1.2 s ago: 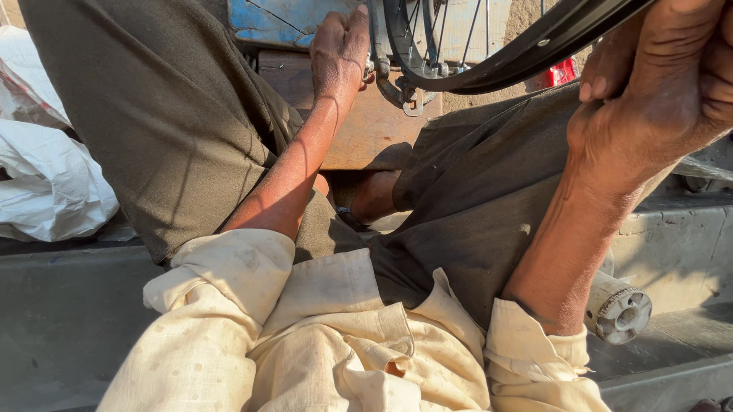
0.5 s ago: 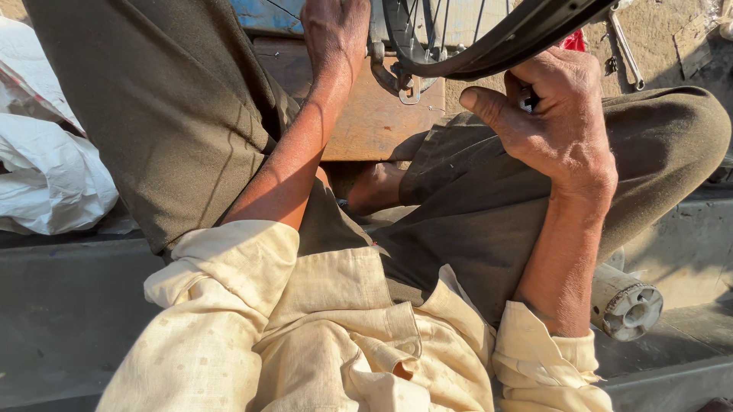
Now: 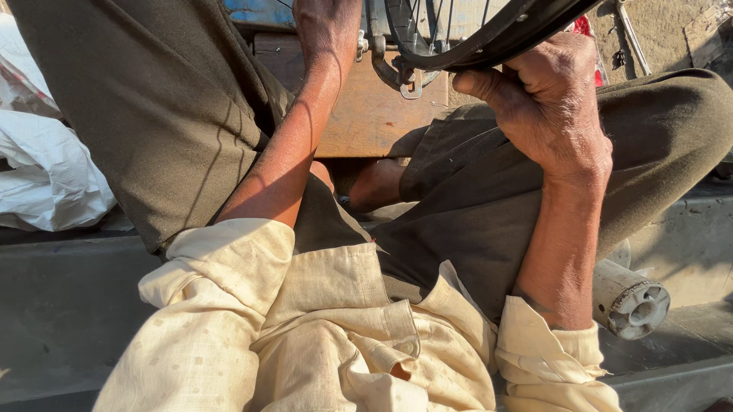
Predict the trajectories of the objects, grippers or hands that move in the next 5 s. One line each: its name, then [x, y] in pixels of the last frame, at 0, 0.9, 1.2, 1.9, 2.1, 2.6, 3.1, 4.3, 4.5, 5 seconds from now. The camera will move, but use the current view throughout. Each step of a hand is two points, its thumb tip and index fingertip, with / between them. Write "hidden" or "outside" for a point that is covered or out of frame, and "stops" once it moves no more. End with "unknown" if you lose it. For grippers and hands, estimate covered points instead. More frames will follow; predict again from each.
black spoked bicycle wheel: [475, 29] [471, 18] [465, 9] [465, 7] outside outside outside outside outside outside
left hand: outside [381, 67]/[398, 75] [395, 64]/[408, 69] [399, 51]/[417, 66] [402, 52]/[422, 68] [386, 45]/[418, 57] outside outside outside outside
right hand: [456, 86]/[467, 62] [503, 36]/[499, 21] [493, 21]/[486, 30] outside outside outside outside [468, 56]/outside [445, 46]/outside [454, 59]/[445, 5]

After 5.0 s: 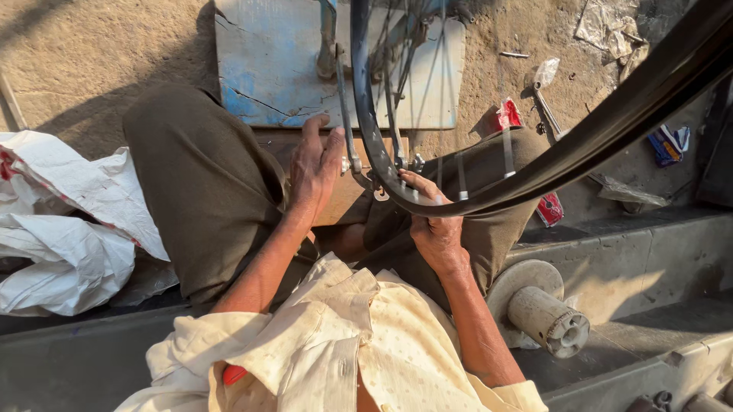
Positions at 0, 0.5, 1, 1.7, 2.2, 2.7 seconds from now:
black spoked bicycle wheel: [504, 92] [505, 97] [492, 103] [486, 106] [484, 100] [491, 103]
left hand: [340, 131]/[327, 122] [330, 139]/[331, 129] [304, 124]/[322, 118] [350, 136]/[335, 126] [355, 118]/[353, 126] [342, 113]/[349, 119]
right hand: [412, 200]/[404, 178] [417, 197]/[400, 171] [406, 198]/[397, 174] [408, 216]/[428, 185] [443, 203]/[449, 182] [387, 215]/[383, 196]

